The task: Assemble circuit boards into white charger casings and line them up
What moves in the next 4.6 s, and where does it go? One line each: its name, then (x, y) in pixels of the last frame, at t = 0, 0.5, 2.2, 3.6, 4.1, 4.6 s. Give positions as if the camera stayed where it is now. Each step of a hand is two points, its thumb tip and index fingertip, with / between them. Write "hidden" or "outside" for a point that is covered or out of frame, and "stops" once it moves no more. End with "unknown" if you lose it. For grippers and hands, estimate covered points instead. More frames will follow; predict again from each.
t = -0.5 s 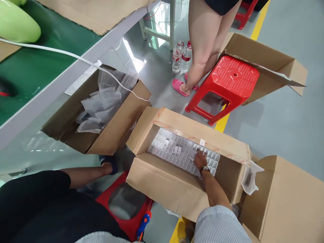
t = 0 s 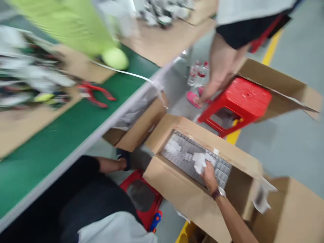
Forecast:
bunch of white charger casings: (201, 162) outside hidden hidden hidden hidden
bunch of white charger casings: hidden hidden hidden (180, 150) outside hidden
right hand: (201, 167)/(201, 164) outside (199, 164)/(203, 163) (176, 152)/(179, 149) unknown

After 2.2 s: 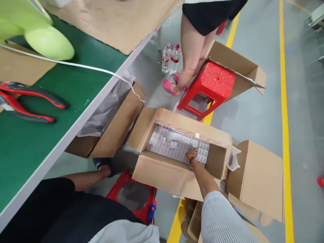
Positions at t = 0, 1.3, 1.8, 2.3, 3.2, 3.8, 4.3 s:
bunch of white charger casings: hidden (165, 143) outside hidden hidden hidden hidden
right hand: (184, 151)/(187, 148) (162, 146)/(164, 142) unknown

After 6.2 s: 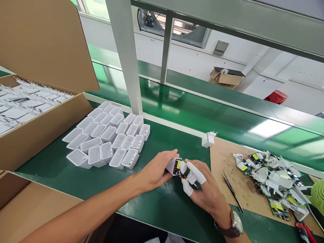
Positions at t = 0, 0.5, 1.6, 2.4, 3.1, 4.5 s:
single white charger casing: (173, 166) (173, 167) (168, 167) (169, 160) (175, 162) (176, 164)
circuit board with white plug cap: (182, 168) (182, 167) (170, 164) (174, 156) (181, 150) (182, 162)
left hand: (172, 173)/(178, 154) (173, 174)/(178, 152) (172, 170)/(169, 142) (166, 158)/(169, 149) (175, 174)/(172, 148) (176, 169)/(182, 165)
right hand: (189, 177)/(187, 163) (190, 177)/(187, 161) (177, 174)/(172, 164) (178, 168)/(173, 158) (180, 164)/(175, 158) (171, 173)/(178, 146)

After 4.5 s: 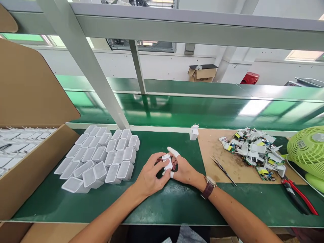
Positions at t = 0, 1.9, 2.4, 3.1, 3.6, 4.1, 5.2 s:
flat cardboard box of white chargers: (25, 155) (25, 155) (44, 163) outside outside outside outside

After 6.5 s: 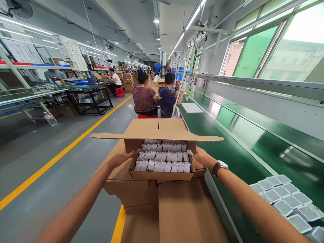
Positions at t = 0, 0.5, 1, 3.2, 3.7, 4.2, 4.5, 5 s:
flat cardboard box of white chargers: (162, 159) (161, 161) (166, 162) (173, 159) (173, 159) (172, 160) (176, 162) (172, 160)
left hand: (140, 147)/(137, 144) (117, 128)/(132, 144) (147, 180)/(148, 154) unknown
right hand: (192, 151)/(192, 151) (196, 145)/(197, 153) (193, 163)/(188, 152) (204, 166)/(200, 168) unknown

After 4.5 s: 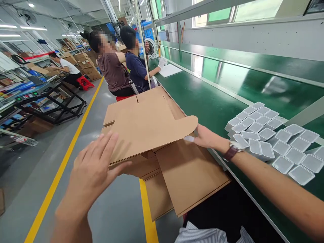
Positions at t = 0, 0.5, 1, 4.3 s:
flat cardboard box of white chargers: (142, 128) (145, 129) (146, 127) (132, 142)
left hand: (126, 159)/(122, 136) (119, 157)/(129, 141) (119, 159)/(129, 143) unknown

